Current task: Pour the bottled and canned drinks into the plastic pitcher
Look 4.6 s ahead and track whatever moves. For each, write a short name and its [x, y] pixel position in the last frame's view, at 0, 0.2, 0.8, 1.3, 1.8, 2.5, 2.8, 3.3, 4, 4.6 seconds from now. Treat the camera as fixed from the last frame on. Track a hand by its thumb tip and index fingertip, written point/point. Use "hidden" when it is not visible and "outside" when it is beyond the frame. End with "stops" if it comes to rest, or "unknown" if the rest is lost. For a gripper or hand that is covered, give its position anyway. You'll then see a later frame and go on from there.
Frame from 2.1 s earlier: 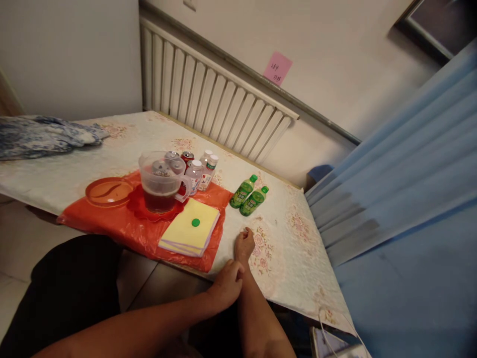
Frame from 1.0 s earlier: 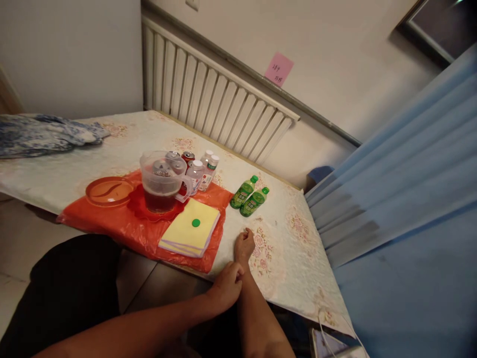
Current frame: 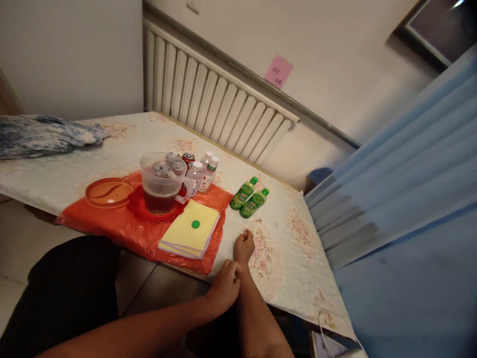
clear bottle with red fruit label: [192, 183] [192, 183] [192, 183] [192, 183] [192, 183] [192, 183] [192, 183] [192, 183] [195, 183] [212, 195]
white bottle cap: [198, 165] [198, 165] [198, 165] [198, 165] [198, 165] [198, 165] [198, 165] [198, 165] [200, 171] [226, 182]
left hand: [233, 282]/[240, 276] [234, 283]/[240, 277] [233, 283]/[239, 279] [213, 247]/[217, 245] [201, 228]/[205, 226] [194, 228]/[198, 227] [195, 228]/[198, 227] [194, 229]/[198, 227] [195, 229]/[198, 227] [195, 221]/[196, 213]
right hand: [245, 235]/[245, 229] [245, 236]/[246, 229] [245, 235]/[245, 230] [244, 235]/[244, 230] [241, 235]/[244, 231] [239, 234]/[243, 231] [239, 235]/[243, 232] [219, 195]/[221, 188] [194, 173]/[197, 166] [220, 185]/[223, 178]

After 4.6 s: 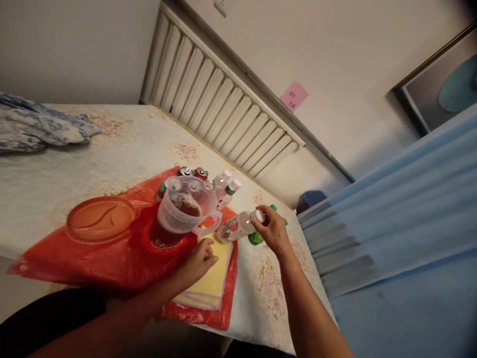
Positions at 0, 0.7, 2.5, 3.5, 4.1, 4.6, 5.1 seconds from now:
clear bottle with red fruit label: [238, 227] [228, 256] [221, 252] [228, 255] stops
white bottle cap: [259, 216] [247, 243] [245, 238] [252, 241] stops
green bottle cap: [212, 257] hidden hidden [287, 220] stops
left hand: [215, 257]/[214, 246] [216, 275]/[221, 247] [210, 271]/[214, 243] [218, 269]/[223, 243] [218, 270]/[224, 245] [218, 270]/[223, 245] [216, 269]/[220, 243]
right hand: [253, 219]/[255, 210] [237, 252]/[241, 240] unknown

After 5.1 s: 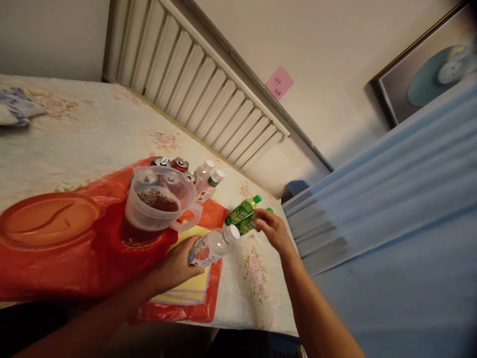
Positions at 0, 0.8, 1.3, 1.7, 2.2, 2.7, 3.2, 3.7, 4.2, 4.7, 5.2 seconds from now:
clear plastic pitcher: [155, 204] [155, 204] [155, 204] [155, 204] [157, 196] [227, 193] [233, 230] [227, 230] stops
clear bottle with red fruit label: [211, 248] [207, 249] [203, 266] [195, 268] [190, 272] [182, 234] [172, 216] stops
white bottle cap: [234, 233] [244, 221] hidden hidden hidden [179, 261] stops
left hand: [198, 265]/[202, 238] [194, 271]/[199, 239] [183, 297]/[201, 250] [174, 304]/[196, 257] [160, 308]/[187, 264] [164, 263]/[178, 231] [162, 237]/[165, 212] [159, 238]/[163, 212] [158, 239]/[163, 213] stops
right hand: [255, 219]/[252, 212] [238, 228]/[239, 216] unknown

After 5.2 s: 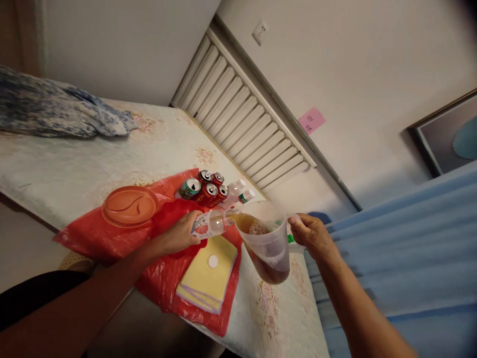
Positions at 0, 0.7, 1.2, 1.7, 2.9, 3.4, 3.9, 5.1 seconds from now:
clear plastic pitcher: [265, 243] [266, 244] [265, 244] hidden [206, 209] stops
clear bottle with red fruit label: [212, 224] [212, 225] [211, 224] [211, 222] [171, 185] [176, 195] [221, 262] [236, 264]
white bottle cap: [213, 262] [213, 262] [213, 262] [213, 262] [213, 262] [213, 262] hidden [266, 257]
left hand: [199, 238]/[205, 220] [200, 239]/[204, 222] [200, 239]/[204, 223] [198, 238]/[204, 220] [176, 204]/[163, 185] [179, 217]/[166, 196] [205, 282]/[212, 250] [223, 278]/[231, 252]

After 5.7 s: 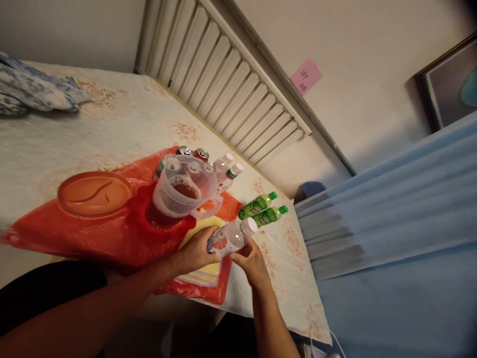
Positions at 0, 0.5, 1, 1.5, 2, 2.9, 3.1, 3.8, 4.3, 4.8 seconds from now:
clear bottle with red fruit label: [229, 239] [247, 247] [277, 239] [274, 231] stops
white bottle cap: [251, 226] [275, 236] [299, 235] [291, 224] stops
left hand: [219, 255]/[224, 232] [220, 261]/[226, 235] [222, 256]/[227, 243] [221, 256]/[225, 244] [219, 259]/[224, 246] stops
right hand: [229, 254]/[232, 233] [244, 255]/[250, 243] [276, 241]/[280, 240] [272, 234]/[275, 232] [261, 233]/[266, 235] stops

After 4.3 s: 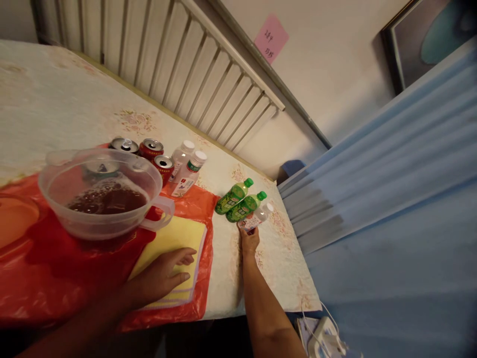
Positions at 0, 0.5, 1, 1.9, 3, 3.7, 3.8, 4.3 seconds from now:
clear bottle with lemon label: [180, 160] [180, 160] [180, 160] [180, 160] [215, 143] [229, 278] [221, 286] [214, 312]
left hand: [187, 274]/[197, 255] [186, 275]/[197, 255] [185, 274]/[196, 256] [173, 284]/[189, 261] unknown
right hand: [242, 227]/[248, 224] [242, 226]/[248, 224] [242, 226]/[250, 224] [211, 154]/[212, 148] [229, 141]/[229, 131] [262, 294]/[259, 274] [260, 301]/[255, 282] [254, 330]/[248, 310]

